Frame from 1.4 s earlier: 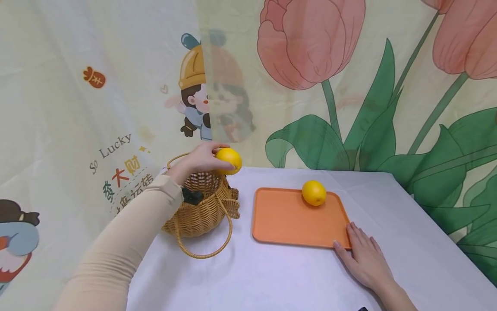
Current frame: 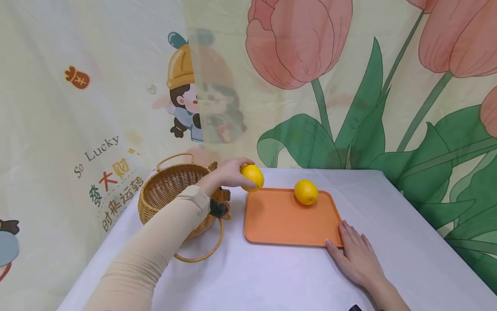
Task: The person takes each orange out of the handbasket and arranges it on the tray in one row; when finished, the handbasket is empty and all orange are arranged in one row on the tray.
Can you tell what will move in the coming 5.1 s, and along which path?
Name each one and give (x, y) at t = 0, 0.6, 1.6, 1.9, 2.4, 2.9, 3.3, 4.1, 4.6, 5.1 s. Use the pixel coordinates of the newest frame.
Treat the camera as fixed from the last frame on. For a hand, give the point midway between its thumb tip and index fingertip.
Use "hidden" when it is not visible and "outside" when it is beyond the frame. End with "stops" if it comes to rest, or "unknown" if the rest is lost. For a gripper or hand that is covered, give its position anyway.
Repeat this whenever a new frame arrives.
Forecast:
orange: (252, 178) (259, 182) (267, 190) stops
left hand: (253, 175) (261, 179) (270, 187) stops

